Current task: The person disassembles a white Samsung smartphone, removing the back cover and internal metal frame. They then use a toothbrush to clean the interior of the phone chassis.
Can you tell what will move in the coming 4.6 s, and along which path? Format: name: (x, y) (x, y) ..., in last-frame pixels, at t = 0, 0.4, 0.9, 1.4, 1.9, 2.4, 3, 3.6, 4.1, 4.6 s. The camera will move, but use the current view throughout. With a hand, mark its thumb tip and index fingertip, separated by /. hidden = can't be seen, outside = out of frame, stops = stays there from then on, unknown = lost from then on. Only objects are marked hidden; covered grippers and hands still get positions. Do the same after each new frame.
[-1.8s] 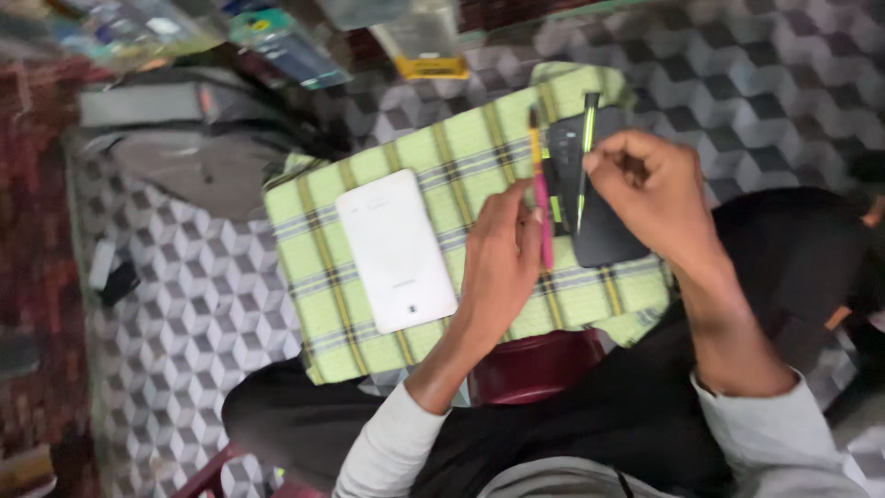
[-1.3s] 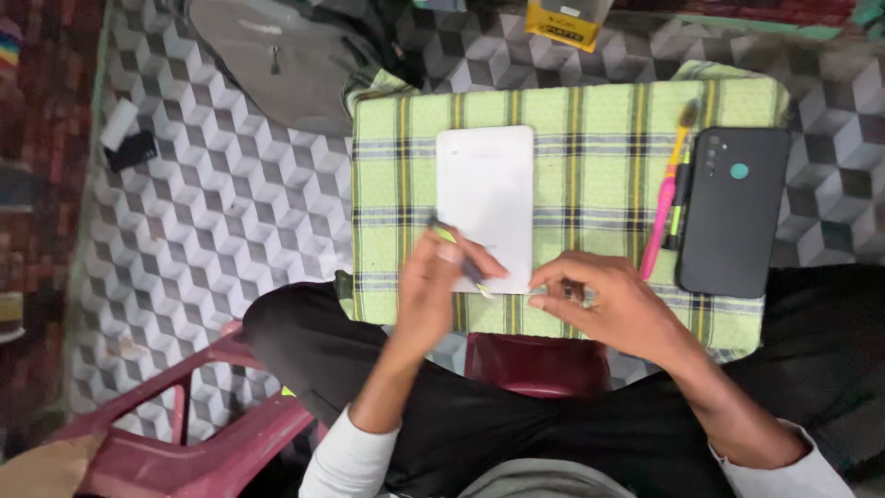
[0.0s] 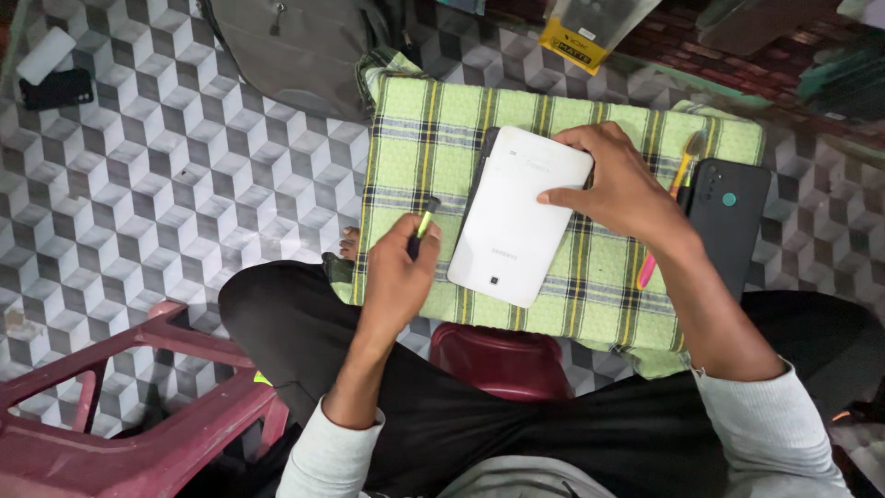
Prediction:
green and black precision screwdriver: (420, 231) (447, 241) (321, 214) (328, 210) (336, 211) (333, 210) (342, 210) (409, 224) (419, 175) (383, 172)
white Samsung back cover: (520, 216) (528, 223) (378, 149) (390, 159) (406, 164) (399, 162) (423, 166) (500, 261) (574, 168) (518, 205)
Samsung device chassis with blue circuit board and battery: hidden hidden (516, 216) (506, 218) (518, 217) (540, 201) (539, 205) stops
left hand: (437, 232)/(434, 239) (475, 255)/(466, 240) (346, 206)/(347, 190) (352, 203)/(353, 191) (356, 204)/(363, 193) (353, 204)/(358, 192) (366, 204)/(371, 188) (445, 233)/(446, 228) (459, 176)/(438, 180) (489, 238)/(476, 206)
right hand: (544, 200)/(560, 141) (556, 169)/(551, 139) (560, 211)/(528, 146) (572, 246)/(476, 192) (569, 246)/(493, 181) (544, 250)/(554, 141) (507, 243)/(581, 182) (599, 269)/(575, 196) (632, 242)/(651, 206) (543, 305)/(528, 287)

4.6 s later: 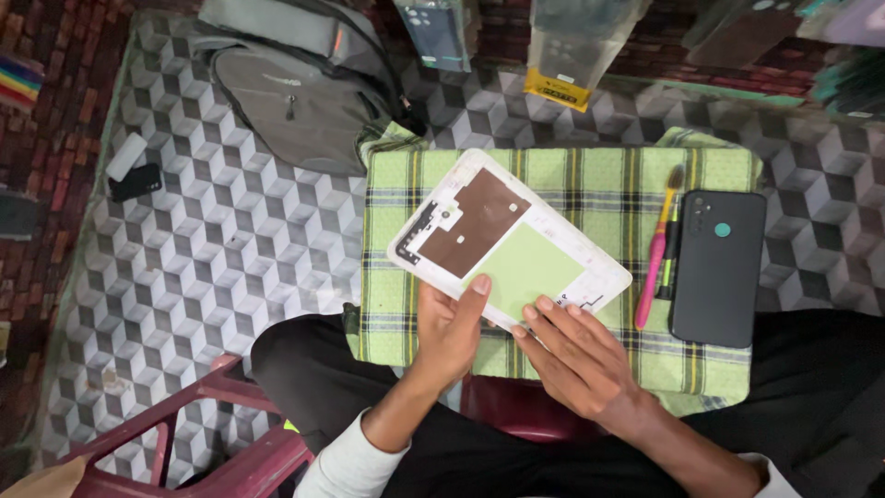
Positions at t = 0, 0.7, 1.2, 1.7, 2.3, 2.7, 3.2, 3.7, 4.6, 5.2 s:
green and black precision screwdriver: (376, 230) (332, 230) (339, 217) (351, 207) (349, 204) (452, 260) (458, 255) (425, 234) (399, 240) (424, 245)
white Samsung back cover: (507, 246) (396, 204) (392, 224) (401, 219) (407, 216) stops
Samsung device chassis with blue circuit board and battery: (521, 255) (521, 255) (528, 252) (531, 264) (524, 269) (523, 271) (538, 259) stops
left hand: (480, 281)/(469, 249) (386, 224)/(355, 202) (365, 211)/(370, 208) (368, 207)/(357, 197) (362, 209)/(349, 196) (464, 258)/(466, 246) (479, 250)/(486, 242) (427, 237)/(435, 231) (395, 233)/(400, 223) (422, 238)/(430, 224)
right hand: (540, 342)/(521, 326) (531, 339)/(525, 335) (531, 327)/(581, 248) (522, 343)/(584, 264) (572, 324)/(591, 283) (590, 313)/(593, 292) (578, 335)/(591, 304) (670, 272)/(672, 255) (572, 318)/(574, 277) (576, 315)/(565, 280)

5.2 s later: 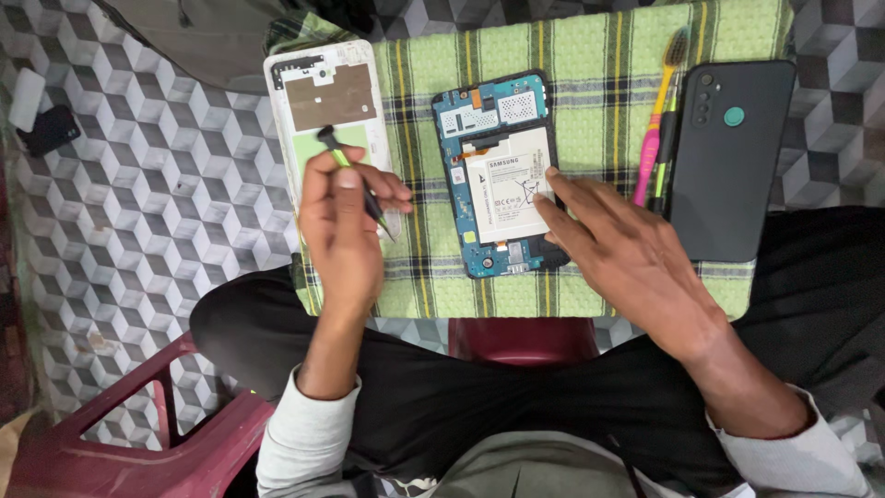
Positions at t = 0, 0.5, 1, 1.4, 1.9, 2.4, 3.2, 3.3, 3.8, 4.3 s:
green and black precision screwdriver: (357, 181) (453, 207) (505, 227) (536, 233) (420, 184) (432, 217) (461, 253) (452, 252) (464, 247) (464, 250)
left hand: (351, 172)/(359, 151) (490, 227)/(461, 183) (531, 247)/(498, 212) (539, 250)/(525, 204) (451, 180)/(441, 182) (454, 211)/(449, 208) (466, 252)/(460, 231) (476, 259)/(460, 235) (485, 260)/(465, 252) (483, 261)/(462, 250)
right hand: (561, 240)/(545, 198) (553, 191)/(568, 130) (579, 192)/(568, 153) (573, 195)/(567, 152) (567, 198)/(564, 163) (539, 243)/(537, 185) (550, 243)/(504, 211) (548, 234)/(499, 201) (547, 218)/(488, 188) (530, 225)/(482, 183)

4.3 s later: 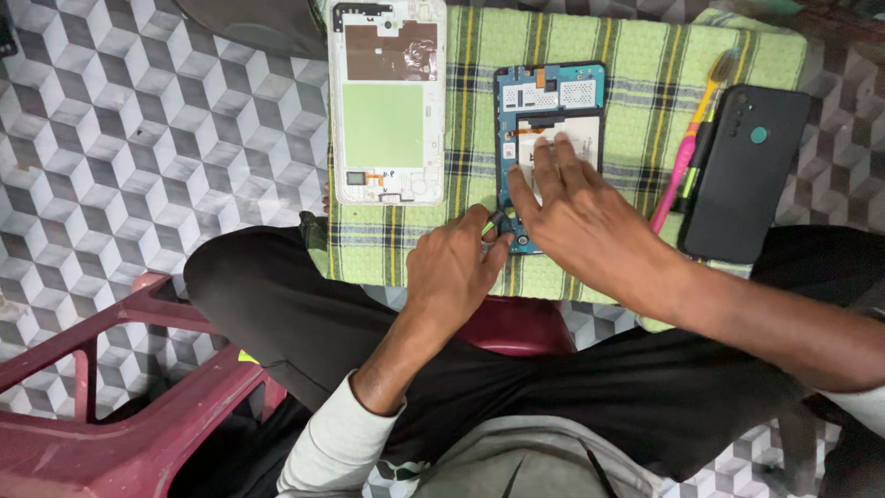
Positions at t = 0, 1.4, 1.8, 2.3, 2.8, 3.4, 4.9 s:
green and black precision screwdriver: (488, 227) (478, 83) (478, 90) (476, 81) (473, 81) (479, 88) (485, 84)
left hand: (507, 240)/(485, 227) (505, 99)/(501, 59) (501, 100)/(495, 62) (497, 97)/(494, 59) (494, 94)/(494, 60) (499, 112)/(492, 58) (502, 113)/(498, 59)
right hand: (562, 206)/(524, 158) (648, 139)/(638, 124) (642, 150)/(640, 132) (623, 156)/(617, 148) (618, 158)/(612, 151) (616, 163)/(612, 154) (587, 172)/(589, 146)

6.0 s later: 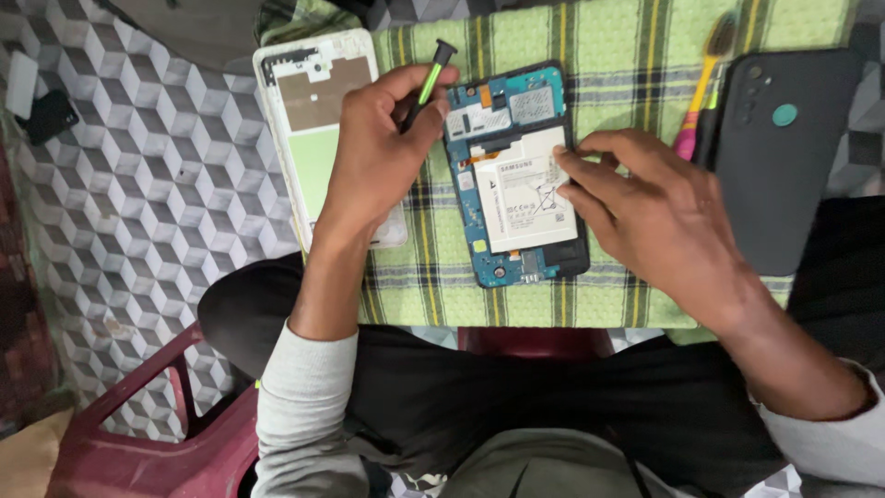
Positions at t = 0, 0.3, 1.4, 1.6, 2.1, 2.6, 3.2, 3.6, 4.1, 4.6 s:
green and black precision screwdriver: (426, 90) (426, 92) (415, 94) (413, 96) (411, 100) (407, 99) (403, 114) (397, 141) (413, 195) (402, 204)
Samsung device chassis with blue circuit board and battery: (516, 176) (516, 176) (516, 176) (516, 176) (516, 176) (513, 174) (527, 179) (536, 193) (523, 218) (518, 218)
left hand: (445, 107)/(454, 79) (442, 102)/(451, 83) (438, 117)/(444, 78) (434, 116)/(441, 80) (430, 116)/(439, 88) (430, 111)/(436, 93) (423, 122)/(434, 108) (423, 150)/(434, 143) (450, 202)/(445, 169) (434, 232)/(433, 166)
right hand: (564, 195)/(559, 158) (563, 199)/(557, 160) (570, 196)/(572, 168) (569, 199)/(569, 167) (560, 199)/(558, 164) (501, 287)/(581, 178) (491, 304)/(567, 199) (494, 311)/(561, 206) (519, 346)/(555, 215) (523, 335)/(563, 226)

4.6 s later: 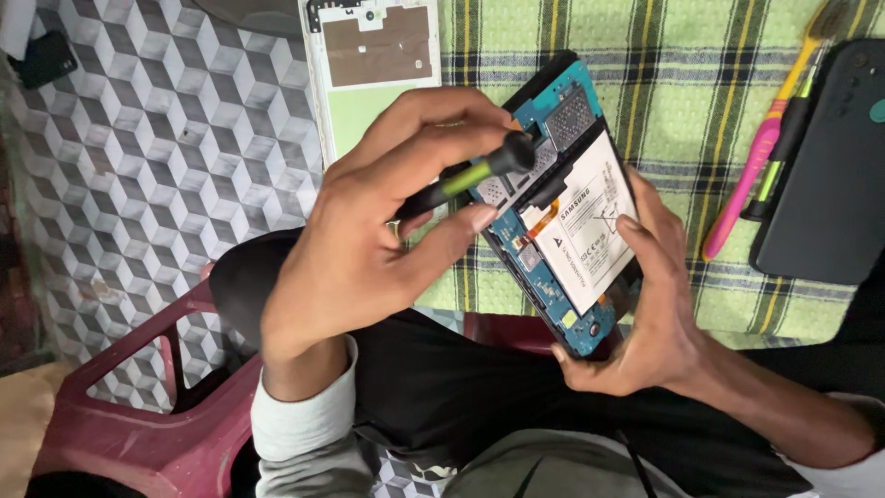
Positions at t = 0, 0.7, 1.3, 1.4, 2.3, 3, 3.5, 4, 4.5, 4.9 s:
green and black precision screwdriver: (456, 183) (440, 180) (427, 155) (422, 152) (412, 144) (417, 151) (414, 146) (425, 152) (440, 128) (461, 121)
Samsung device chassis with blue circuit board and battery: (563, 208) (565, 191) (557, 177) (555, 174) (555, 174) (553, 169) (553, 170) (555, 170) (562, 161) (563, 148)
left hand: (487, 218)/(501, 141) (454, 222)/(483, 148) (450, 190)/(460, 106) (453, 192)/(446, 104) (466, 177)/(443, 107) (455, 181)/(437, 115) (454, 174)/(436, 120) (463, 175)/(447, 125) (466, 145)/(457, 85) (474, 131)/(488, 84)
right hand: (556, 333)/(627, 221) (559, 325)/(635, 232) (549, 321)/(628, 236) (551, 321)/(629, 234) (544, 320)/(625, 219) (546, 319)/(626, 214) (543, 316)/(635, 205) (541, 309)/(635, 199) (542, 307)/(639, 189) (530, 292)/(617, 171)

